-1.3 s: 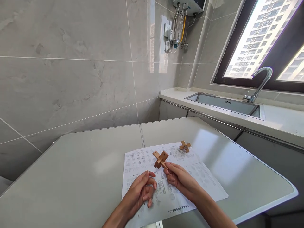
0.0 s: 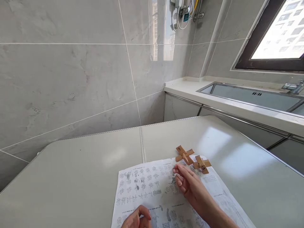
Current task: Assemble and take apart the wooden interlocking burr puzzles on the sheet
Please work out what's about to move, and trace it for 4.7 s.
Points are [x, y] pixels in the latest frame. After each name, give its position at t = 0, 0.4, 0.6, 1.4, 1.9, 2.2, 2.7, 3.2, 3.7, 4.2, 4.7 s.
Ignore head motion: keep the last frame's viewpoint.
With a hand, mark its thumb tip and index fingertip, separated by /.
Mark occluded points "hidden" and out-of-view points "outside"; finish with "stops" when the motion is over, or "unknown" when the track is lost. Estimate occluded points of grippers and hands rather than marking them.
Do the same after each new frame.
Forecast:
light wooden burr puzzle: [202, 165] [202, 165] [202, 165] [202, 165] [202, 165] [202, 165] [202, 165] [202, 165] [205, 161] [174, 198] [151, 204]
right hand: [178, 165]/[176, 169] [173, 171]/[164, 167] [173, 172]/[163, 168] [172, 173]/[167, 174] [180, 166]/[186, 176] [180, 166]/[188, 176] [184, 165]/[192, 178] [203, 156]/[204, 177] [201, 156]/[207, 175] [162, 215]/[174, 215] outside

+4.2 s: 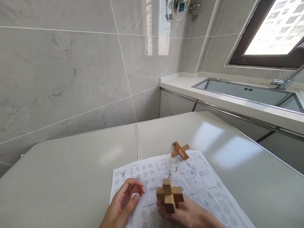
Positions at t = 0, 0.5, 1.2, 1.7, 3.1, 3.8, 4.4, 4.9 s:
light wooden burr puzzle: [170, 194] [144, 203] [144, 206] [147, 205] [131, 183] [136, 187] [144, 190] [146, 187]
left hand: [137, 190]/[142, 189] outside/[159, 196] outside/[156, 192] [160, 225]/[152, 187] [124, 182]/[136, 201] [130, 184]/[144, 193] [132, 191]/[147, 207] [147, 196]/[155, 188]
right hand: [158, 213]/[170, 212] outside [140, 226]/outside [150, 212]/[144, 206] [148, 211]/[147, 182] [153, 199]/[149, 179] [153, 197]/[147, 189] [154, 189]/[150, 186]

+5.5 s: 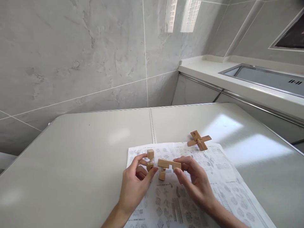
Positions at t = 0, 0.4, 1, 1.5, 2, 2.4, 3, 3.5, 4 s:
light wooden burr puzzle: [151, 159] [149, 160] [155, 169] [161, 179] [152, 185] [145, 178] [134, 165] [130, 162] [130, 162]
light notched wooden piece: [162, 175] [162, 175] [162, 175] [166, 172] [155, 180] [147, 174] [136, 161] [134, 159] [134, 159]
light notched wooden piece: [170, 165] [174, 174] [170, 174] [172, 174] [159, 175] [151, 169] [139, 156] stops
left hand: [157, 166]/[149, 158] [151, 166]/[148, 155] [153, 172]/[154, 169] [158, 188]/[165, 168] [164, 191]/[161, 161] [155, 173]/[153, 157] [144, 160]/[140, 147] [162, 184]/[168, 179] [167, 191]/[171, 186]
right hand: [176, 167]/[174, 165] [176, 158]/[176, 171] [171, 163]/[170, 165] [171, 162]/[169, 164] [169, 172]/[160, 170] [168, 173]/[159, 169] [168, 173]/[161, 173] [167, 174]/[161, 174] [169, 172]/[163, 176]

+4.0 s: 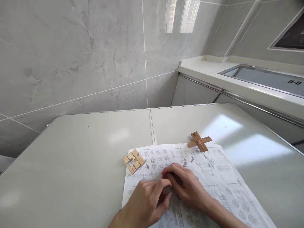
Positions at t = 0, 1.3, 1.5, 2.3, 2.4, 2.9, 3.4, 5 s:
dark wooden cross puzzle: [199, 141] [199, 141] [199, 141] [199, 141] [199, 141] [199, 141] [199, 140] [168, 186]
left hand: [167, 194]/[172, 189] [166, 192]/[172, 187] [166, 192]/[172, 187] [166, 192]/[171, 186] [166, 192]/[171, 187] [165, 193]/[171, 187] [166, 193]/[171, 187] [178, 221]/[162, 165]
right hand: [169, 175]/[163, 178] [171, 174]/[166, 179] [171, 173]/[166, 179] [171, 174]/[166, 179] [171, 173]/[166, 178] [196, 145]/[191, 150] [194, 144]/[195, 154] [178, 185]/[174, 197]

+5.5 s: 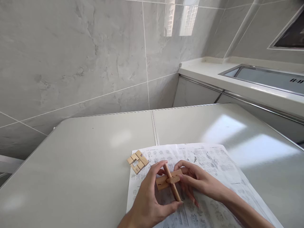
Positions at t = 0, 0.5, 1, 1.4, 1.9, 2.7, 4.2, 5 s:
dark wooden cross puzzle: [171, 181] [171, 180] [171, 179] [170, 178] [170, 178] [166, 178] [159, 175] [175, 178]
dark slotted wooden piece: hidden hidden hidden hidden hidden [173, 160] [168, 189] [168, 189]
left hand: [180, 207]/[167, 164] [180, 205]/[167, 163] [177, 203]/[167, 163] [178, 202]/[168, 163] [177, 203]/[168, 165] [174, 199]/[156, 158] [152, 185]/[161, 159] [167, 180]/[167, 166]
right hand: [177, 174]/[176, 178] [176, 174]/[175, 176] [176, 173]/[175, 175] [176, 173]/[175, 176] [176, 171]/[176, 174] [178, 162]/[180, 167] [178, 182]/[174, 166] [174, 184]/[173, 181]

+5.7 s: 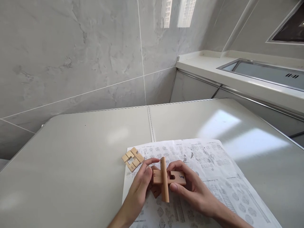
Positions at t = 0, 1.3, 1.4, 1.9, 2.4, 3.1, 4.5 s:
dark wooden cross puzzle: [164, 179] [159, 184] [157, 183] [154, 181] [148, 173] [156, 173] [161, 189]
dark slotted wooden piece: [156, 191] [156, 191] [156, 191] [156, 191] [156, 191] [156, 191] [170, 195]
dark slotted wooden piece: hidden hidden hidden hidden [174, 169] [176, 193] [172, 190]
left hand: [150, 168]/[159, 162] [156, 176]/[164, 178] [156, 174]/[163, 179] [155, 172]/[160, 179] [149, 166]/[152, 173] [159, 173]/[158, 168] [171, 202]/[173, 168]
right hand: [171, 186]/[168, 174] [171, 180]/[170, 184] [172, 179]/[170, 183] [172, 172]/[168, 181] [180, 158]/[180, 172] [171, 171]/[184, 184] [172, 167]/[171, 169]

